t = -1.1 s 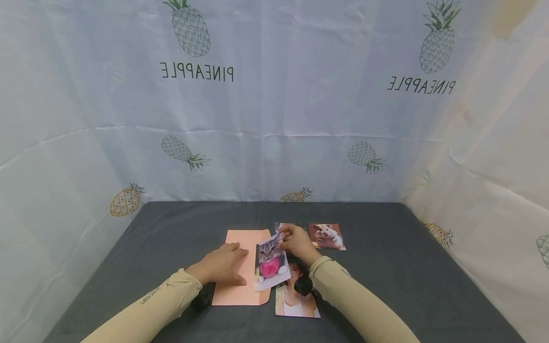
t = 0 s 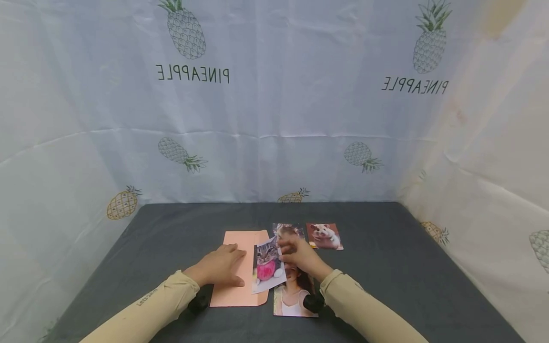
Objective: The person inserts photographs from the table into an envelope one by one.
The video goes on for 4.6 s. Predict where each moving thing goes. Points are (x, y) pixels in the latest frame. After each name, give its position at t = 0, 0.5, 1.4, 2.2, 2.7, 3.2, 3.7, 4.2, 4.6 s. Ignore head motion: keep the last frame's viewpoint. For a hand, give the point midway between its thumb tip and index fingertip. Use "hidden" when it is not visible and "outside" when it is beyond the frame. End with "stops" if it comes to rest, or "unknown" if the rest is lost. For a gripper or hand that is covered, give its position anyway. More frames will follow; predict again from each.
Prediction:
photo of kitten with pink yarn: (269, 266) (266, 266) (263, 267) (262, 269) (260, 271) (259, 272) stops
right hand: (277, 254) (273, 254) (267, 259) (264, 261) (260, 264) (258, 266) stops

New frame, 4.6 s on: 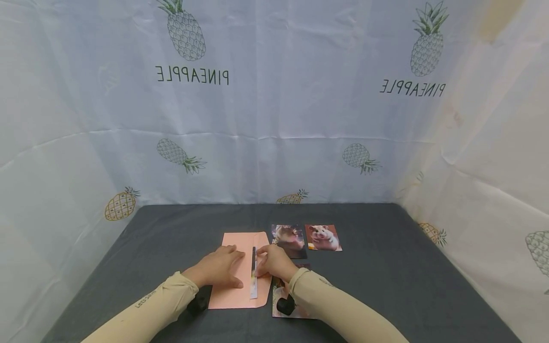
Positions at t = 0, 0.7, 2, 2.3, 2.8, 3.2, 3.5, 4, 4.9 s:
right hand: (255, 267) (254, 269) (267, 250) (284, 247) (303, 260) (308, 269) (308, 274) (308, 278) (308, 272)

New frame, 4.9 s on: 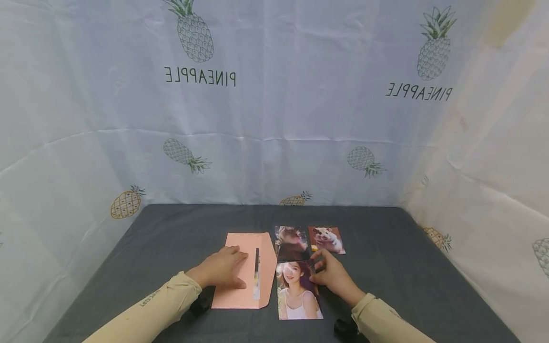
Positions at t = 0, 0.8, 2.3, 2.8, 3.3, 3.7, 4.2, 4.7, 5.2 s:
photo of woman in white top: (298, 290) (297, 266) (278, 260) (276, 261) (275, 261) (275, 262) (274, 264) stops
right hand: (312, 274) (313, 247) (290, 239) (286, 239) (286, 239) (285, 242) (282, 246) (280, 250) (280, 251)

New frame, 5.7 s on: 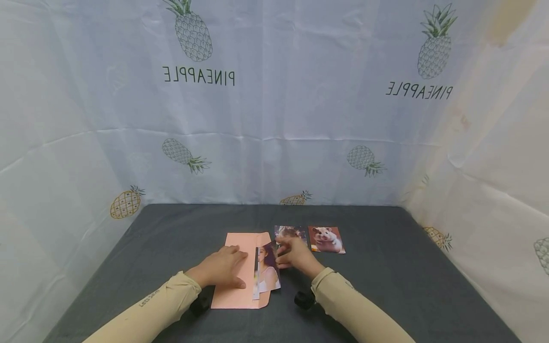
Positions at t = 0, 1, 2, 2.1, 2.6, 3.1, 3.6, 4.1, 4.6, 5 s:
right hand: (276, 254) (269, 259) (263, 262) (262, 263) (261, 263) (259, 264) (260, 264) (260, 264) (260, 263) (260, 256)

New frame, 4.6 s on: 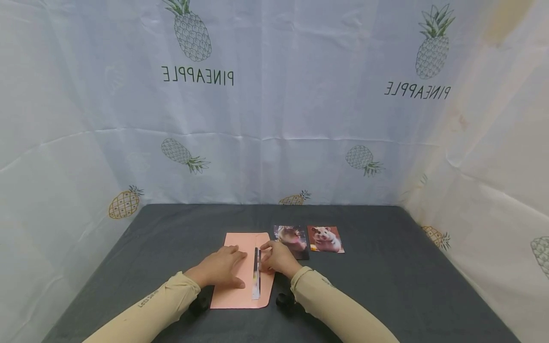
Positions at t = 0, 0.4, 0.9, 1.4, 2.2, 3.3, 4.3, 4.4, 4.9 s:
photo of white hamster: (326, 239) (326, 239) (326, 239) (326, 239) (326, 239) (324, 239) (327, 234) (324, 233) (307, 231)
right hand: (259, 263) (259, 255) (283, 240) (323, 227) (342, 238) (337, 244) (338, 234) (336, 233) (318, 231)

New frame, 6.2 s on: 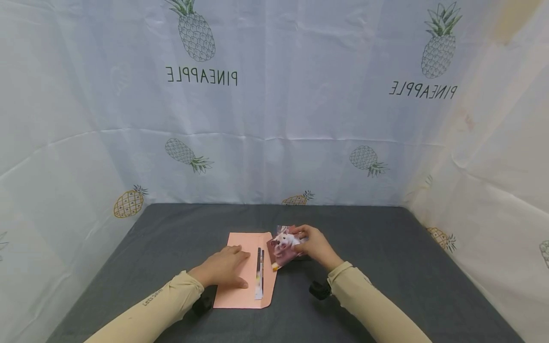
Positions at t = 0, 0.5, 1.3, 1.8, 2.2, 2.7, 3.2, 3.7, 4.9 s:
photo of white hamster: (285, 250) (281, 253) (278, 257) (275, 261) (274, 262) (273, 262) (274, 263) (273, 263) (269, 267)
right hand: (292, 244) (289, 247) (284, 252) (279, 256) (276, 259) (274, 258) (277, 256) (277, 254) (268, 265)

